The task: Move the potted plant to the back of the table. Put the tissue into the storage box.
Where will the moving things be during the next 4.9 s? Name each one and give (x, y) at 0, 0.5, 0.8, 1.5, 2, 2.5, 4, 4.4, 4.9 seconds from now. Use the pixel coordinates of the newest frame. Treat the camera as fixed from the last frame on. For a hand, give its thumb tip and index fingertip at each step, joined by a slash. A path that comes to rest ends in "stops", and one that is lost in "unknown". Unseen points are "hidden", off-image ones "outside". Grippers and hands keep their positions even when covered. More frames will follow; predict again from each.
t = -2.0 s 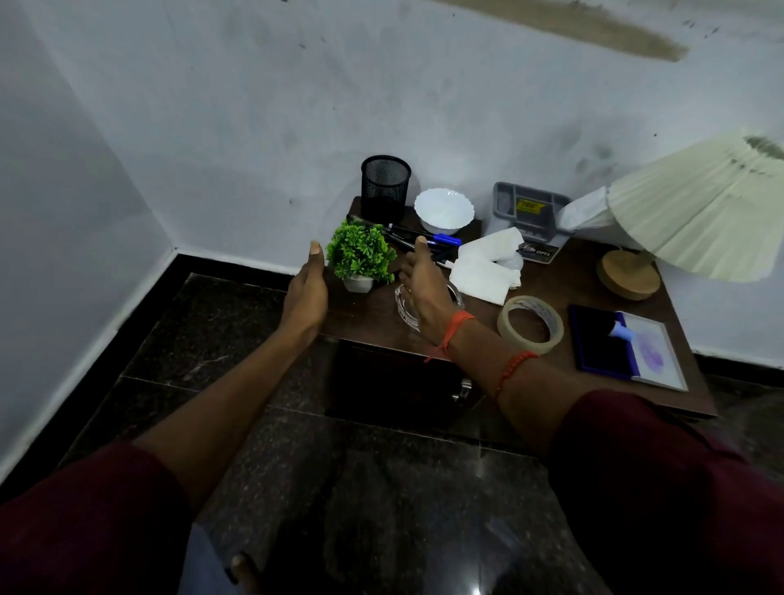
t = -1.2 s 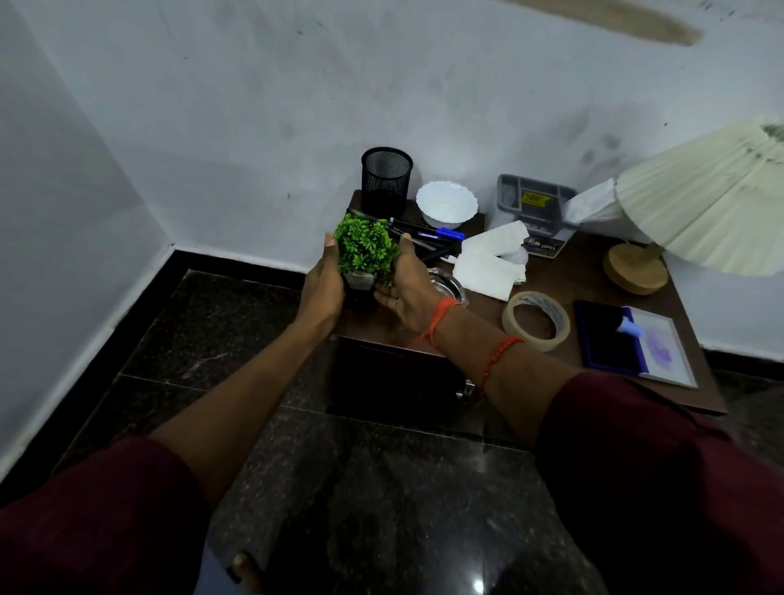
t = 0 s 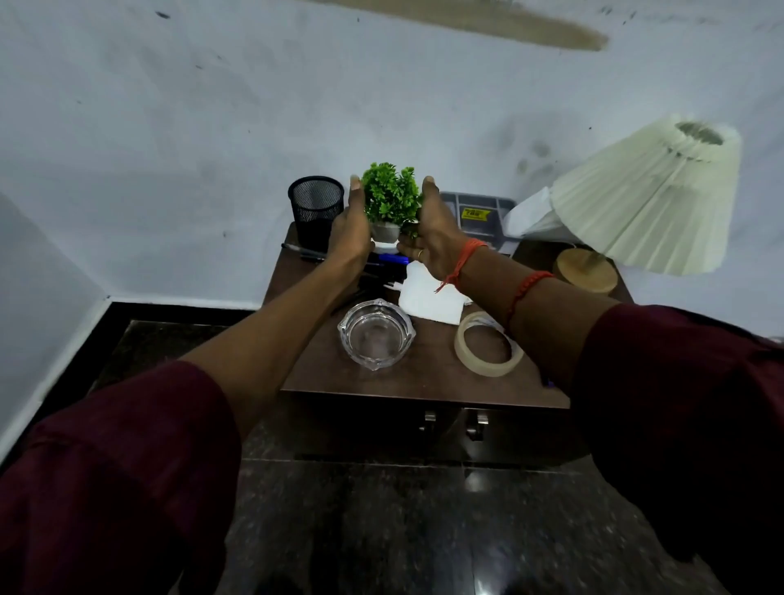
wide folded white tissue: (430, 302) (430, 302) (430, 302) (430, 302) (430, 302) (430, 302) (466, 306) stops
left hand: (361, 175)/(388, 202) (370, 169)/(385, 190) (368, 168)/(385, 187) (361, 171)/(370, 198) (358, 192)/(374, 220) (382, 208)/(393, 252) (442, 296)/(446, 277) (446, 299)/(447, 276) (447, 285)/(448, 275)
right hand: (426, 178)/(406, 203) (422, 178)/(400, 196) (419, 179)/(399, 198) (425, 170)/(414, 200) (483, 188)/(459, 223) (499, 210)/(467, 251) (461, 308)/(474, 303) (460, 311)/(466, 312) (466, 311)/(470, 305)

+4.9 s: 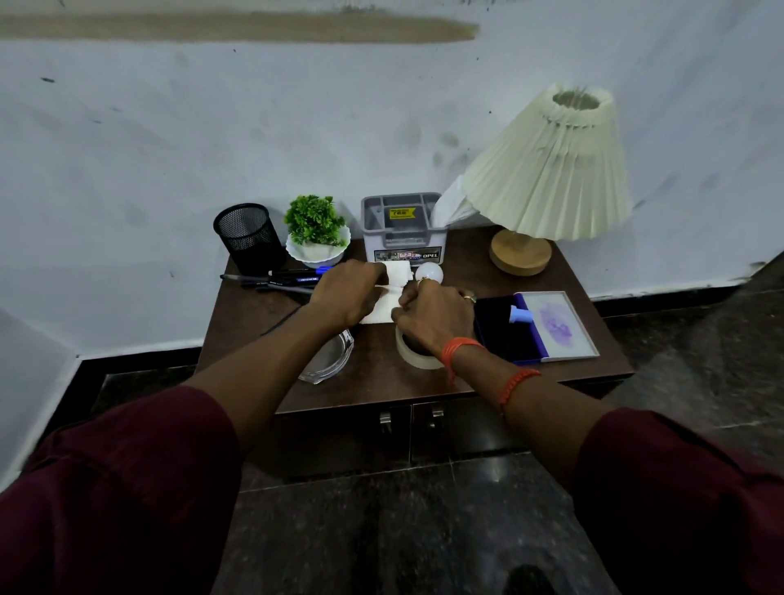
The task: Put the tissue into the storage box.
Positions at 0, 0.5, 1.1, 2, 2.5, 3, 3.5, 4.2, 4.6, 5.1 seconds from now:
wide folded white tissue: (385, 307) (380, 264) (390, 238) (402, 186) (406, 196) (402, 206) (400, 204) (400, 207) (401, 203) (398, 212)
left hand: (380, 287)/(381, 277) (372, 242)/(365, 241) (380, 227)/(371, 228) (394, 177)/(386, 176) (400, 192)/(386, 192) (393, 204)/(382, 192) (396, 210)/(381, 194) (400, 212)/(386, 196) (401, 220)/(385, 204) (394, 210)/(392, 192)
right hand: (398, 309)/(403, 302) (396, 268)/(412, 257) (393, 222)/(402, 209) (408, 175)/(411, 152) (414, 180)/(413, 159) (416, 187)/(411, 170) (414, 185)/(409, 171) (411, 194)/(409, 179) (409, 186)/(413, 175) (403, 199)/(411, 186)

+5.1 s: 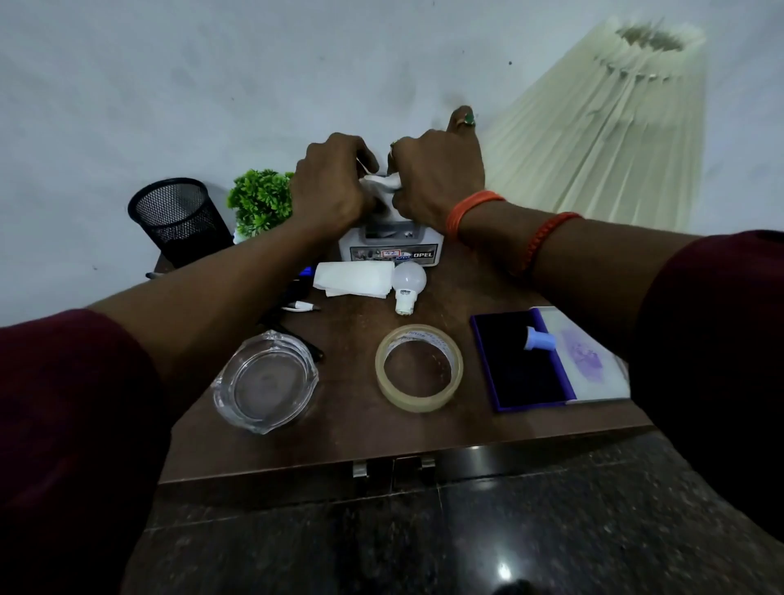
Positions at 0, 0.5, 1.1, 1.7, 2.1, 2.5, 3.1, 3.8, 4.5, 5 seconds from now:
narrow folded white tissue: (353, 278) (353, 278) (353, 278) (366, 280) (364, 285) (367, 220) (380, 176) (389, 195) (385, 204) (384, 212)
left hand: (378, 194)/(375, 169) (346, 172)/(333, 161) (335, 262)/(337, 259) (344, 272)/(332, 262) (352, 275)/(346, 273) (343, 227)/(337, 226) (367, 184)/(355, 177) (372, 197)/(365, 189) (337, 197)/(331, 193) (237, 268)/(231, 258)
right hand: (390, 179)/(402, 161) (416, 182)/(407, 181) (399, 267)/(397, 249) (397, 278)/(398, 259) (387, 273)/(390, 257) (365, 230)/(369, 222) (392, 162)/(397, 140) (403, 189)/(398, 163) (409, 194)/(393, 165) (311, 296)/(305, 293)

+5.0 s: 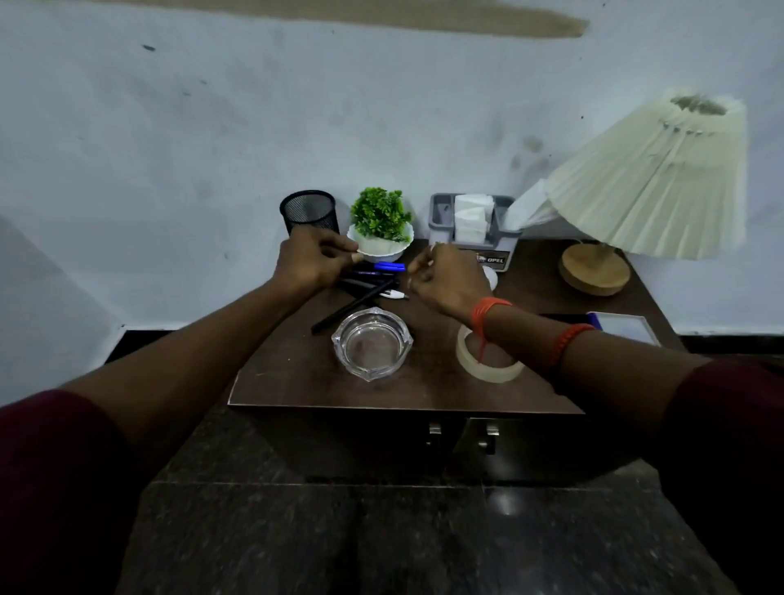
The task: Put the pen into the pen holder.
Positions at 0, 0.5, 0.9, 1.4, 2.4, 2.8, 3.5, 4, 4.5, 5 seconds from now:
thick black marker pen: (353, 304) (363, 297) (363, 296) (360, 295) (375, 302) (376, 299) (386, 281) (387, 271) (335, 198) (293, 162)
left hand: (362, 255)/(356, 249) (357, 301)/(352, 265) (358, 310)/(361, 274) (352, 305)/(357, 287) (362, 299)/(356, 284) (364, 298)/(357, 283) (374, 292)/(373, 286) (376, 283)/(380, 273) (337, 221)/(333, 205) (313, 179)/(301, 164)
right hand: (413, 283)/(409, 279) (410, 315)/(403, 312) (403, 327)/(404, 319) (411, 293)/(408, 293) (405, 308)/(412, 307) (393, 309)/(405, 315) (382, 304)/(384, 306) (378, 290)/(387, 287) (335, 232)/(331, 224) (305, 192)/(299, 176)

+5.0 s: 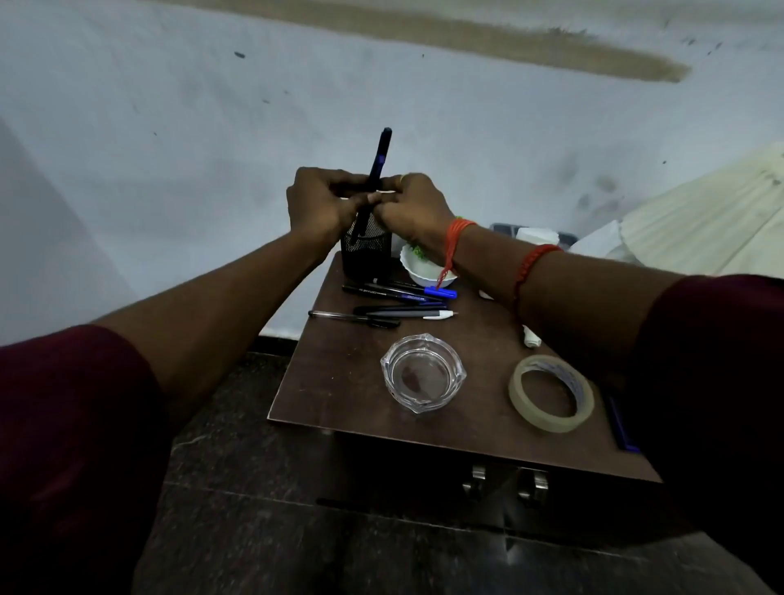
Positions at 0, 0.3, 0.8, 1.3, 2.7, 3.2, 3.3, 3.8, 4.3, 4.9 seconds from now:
thick black marker pen: (374, 179) (373, 162) (377, 193) (384, 212) (383, 219) stops
grey-and-white pen and clear pen: (402, 314) (402, 314) (402, 314) (402, 314) (429, 314) (423, 301) (418, 288) (385, 212) (385, 142) (374, 174)
left hand: (385, 197)/(373, 181) (384, 183)/(371, 171) (378, 212)/(371, 192) (373, 226)/(364, 205) (380, 304)/(370, 313) (377, 301)/(375, 299) unknown
right hand: (374, 209)/(368, 192) (371, 195)/(363, 173) (374, 210)/(376, 196) (374, 235)/(380, 224) unknown

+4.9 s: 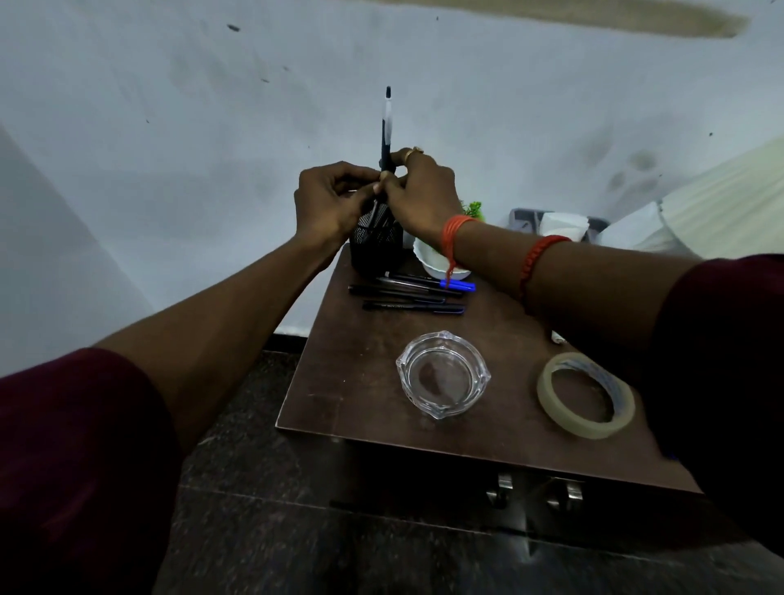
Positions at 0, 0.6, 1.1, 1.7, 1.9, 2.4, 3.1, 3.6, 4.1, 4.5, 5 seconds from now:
grey-and-white pen and clear pen: (386, 157) (381, 201) (395, 210) (395, 210) (395, 210) (395, 210) (395, 210) (395, 210) (395, 210) hidden hidden
slim black pen with blue end: (414, 308) (414, 308) (414, 308) (414, 308) (414, 308) (414, 308) (475, 323) (469, 324) (432, 293) (420, 170) (395, 182)
slim black pen with blue end: (399, 294) (399, 294) (399, 294) (399, 294) (399, 294) (399, 294) (452, 309) (445, 315) (426, 298) (364, 194) (352, 163)
left hand: (384, 190)/(379, 183) (379, 216)/(371, 206) (383, 236)/(376, 225) (418, 288)/(429, 284) (425, 297)/(434, 289) (425, 311)/(434, 292) (425, 319)/(421, 298) (423, 324)/(424, 301) (423, 282)/(414, 257) (381, 201)/(365, 179) (369, 164)/(350, 146)
right hand: (384, 174)/(384, 163) (379, 199)/(380, 205) (402, 216)/(402, 219) (458, 291)/(446, 285) (459, 301)/(449, 290) (464, 313)/(456, 297) (461, 313)/(452, 311) (451, 318)/(446, 306) (435, 257)/(434, 249) (429, 170)/(431, 159) (406, 172)/(407, 160)

